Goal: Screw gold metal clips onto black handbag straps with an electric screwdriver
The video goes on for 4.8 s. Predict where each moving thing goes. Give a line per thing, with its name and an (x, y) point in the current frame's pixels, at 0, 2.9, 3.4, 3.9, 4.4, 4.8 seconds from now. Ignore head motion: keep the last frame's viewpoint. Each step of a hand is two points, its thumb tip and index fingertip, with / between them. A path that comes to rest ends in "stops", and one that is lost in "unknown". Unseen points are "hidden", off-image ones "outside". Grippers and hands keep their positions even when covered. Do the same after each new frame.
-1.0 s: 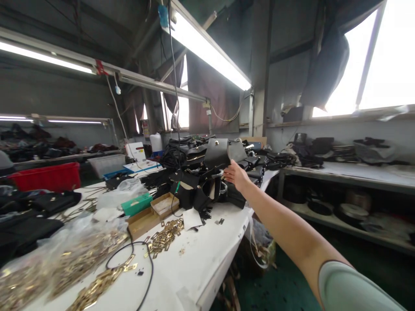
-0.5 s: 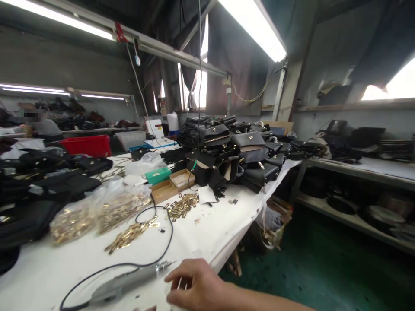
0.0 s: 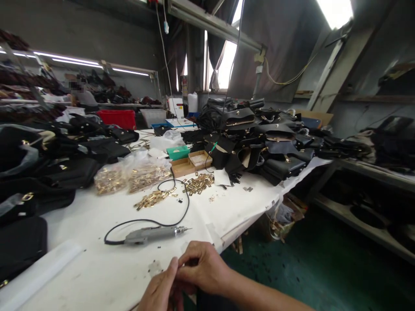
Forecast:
left hand: (177, 258)/(190, 292) outside outside outside/(157, 303) (151, 305)/(158, 309) (150, 303)/(159, 303)
right hand: (171, 276)/(174, 280) outside outside outside/(146, 307) (143, 297)/(135, 290) (159, 257)/(161, 267)

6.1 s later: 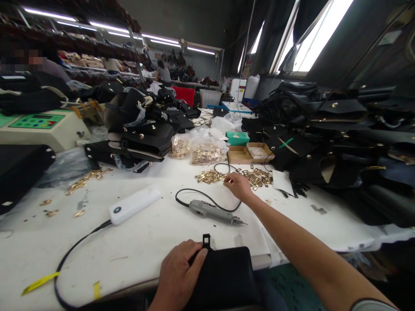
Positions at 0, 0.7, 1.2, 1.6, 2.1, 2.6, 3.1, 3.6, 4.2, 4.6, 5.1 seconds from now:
black handbag with beige lining: (217, 281) outside outside outside outside outside stops
gold metal clip: (228, 181) (213, 224) (210, 238) (207, 238) (208, 237) stops
left hand: (202, 249)/(204, 253) (204, 249)/(207, 249) (208, 241)/(208, 235) (208, 242)/(211, 234) (206, 238)/(209, 233) (206, 236)/(208, 238) (207, 236)/(210, 236) (208, 241)/(212, 236) (204, 244)/(211, 234) (204, 245)/(212, 237) (205, 244)/(212, 237)
right hand: (226, 184)/(225, 184) (213, 231)/(213, 224) (214, 240)/(210, 238) (211, 243)/(208, 239) (212, 238)/(206, 239) (210, 235)/(205, 237) (214, 245)/(207, 239) (215, 246)/(206, 237) stops

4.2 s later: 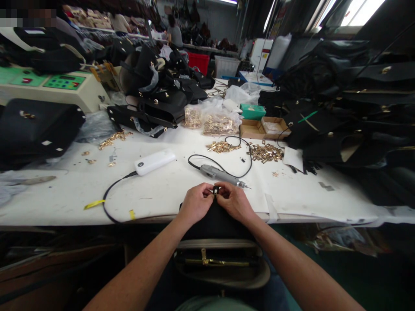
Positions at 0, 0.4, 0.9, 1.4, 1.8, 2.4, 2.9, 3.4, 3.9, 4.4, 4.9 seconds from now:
black handbag with beige lining: (220, 244) (220, 245) (220, 245) (221, 245) (223, 288) (222, 254) (225, 250) stops
left hand: (211, 196)/(217, 190) (211, 197)/(218, 192) (212, 197)/(218, 193) (214, 191)/(217, 196) (218, 242)/(212, 246) (210, 212)/(214, 212) (213, 209)/(217, 206) (215, 209)/(218, 205) (215, 208)/(218, 205) (216, 209)/(219, 207) (219, 221)/(221, 209)
right hand: (219, 197)/(214, 188) (219, 197)/(213, 189) (219, 197)/(213, 189) (216, 188)/(213, 191) (221, 232)/(215, 236) (219, 194)/(217, 197) (219, 193)/(217, 196) (219, 192)/(218, 194) (223, 192)/(219, 193) (220, 198)/(218, 195) (220, 198)/(218, 195)

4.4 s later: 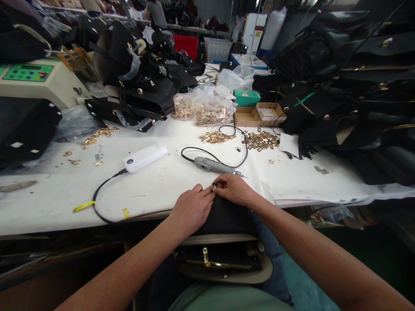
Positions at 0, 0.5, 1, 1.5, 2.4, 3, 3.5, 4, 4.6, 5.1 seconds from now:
black handbag with beige lining: (222, 239) (223, 238) (223, 239) (222, 238) (222, 223) (221, 214) (224, 207) (218, 224) (218, 241) (219, 241)
gold metal clip backing plate: hidden hidden hidden hidden hidden hidden (263, 143) (254, 146) (217, 183) (218, 187)
left hand: (212, 202)/(215, 199) (216, 213)/(218, 201) (217, 214)/(218, 201) (214, 211)/(217, 195) (214, 205)/(216, 192) (215, 204)/(216, 193) (214, 203)/(215, 192) (212, 201)/(215, 194) (214, 204)/(216, 197) (211, 202)/(214, 197)
right hand: (216, 190)/(214, 187) (216, 190)/(214, 187) (218, 190)/(214, 187) (217, 191)/(214, 187) (217, 191)/(211, 183) (222, 176)/(225, 165) (259, 145)/(261, 146) (256, 147)/(253, 147) (219, 186)/(215, 181) (217, 183)/(215, 184)

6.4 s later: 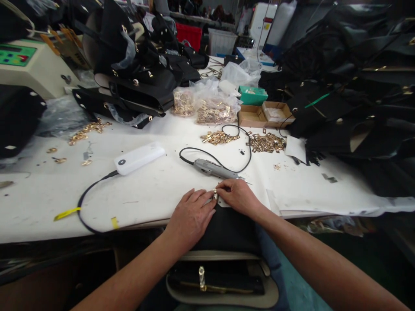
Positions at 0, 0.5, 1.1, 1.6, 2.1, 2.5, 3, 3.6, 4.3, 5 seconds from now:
black handbag with beige lining: (220, 257) (220, 255) (221, 255) (221, 253) (221, 253) (218, 251) (220, 227) (225, 229) (223, 232) (223, 261)
gray electric screwdriver: (216, 170) (216, 170) (216, 170) (216, 170) (216, 170) (215, 169) (253, 148) (305, 144) (306, 144) (240, 165)
left hand: (212, 211)/(218, 202) (212, 210)/(219, 200) (212, 211)/(218, 199) (212, 210)/(218, 198) (213, 211)/(218, 198) (215, 210)/(220, 199) (218, 211)/(219, 196) stops
right hand: (219, 190)/(215, 194) (219, 191)/(215, 193) (219, 196)/(216, 195) (219, 200)/(216, 194) (219, 199)/(215, 193) (222, 177)/(220, 170) (264, 148)/(255, 149) (300, 134)/(299, 139) (300, 134)/(298, 141) (228, 162)/(227, 164)

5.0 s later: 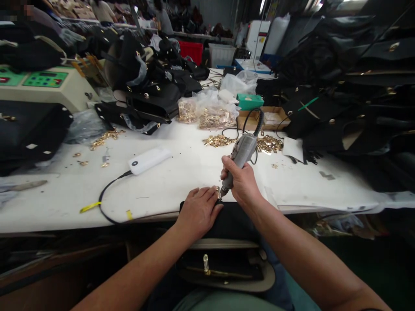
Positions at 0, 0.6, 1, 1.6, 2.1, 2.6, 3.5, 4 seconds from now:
black handbag with beige lining: (224, 247) (223, 246) (223, 246) (224, 246) (223, 245) (219, 240) (224, 222) (224, 225)
gray electric screwdriver: (237, 162) (233, 162) (234, 162) (234, 155) (225, 159) (214, 161) (308, 141) (304, 141)
right hand: (224, 157)/(225, 161) (219, 158)/(220, 163) (220, 159)/(221, 163) (218, 153)/(219, 157) (210, 163)/(214, 169) (201, 168)/(209, 171) (298, 132)/(297, 143) (294, 132)/(293, 143)

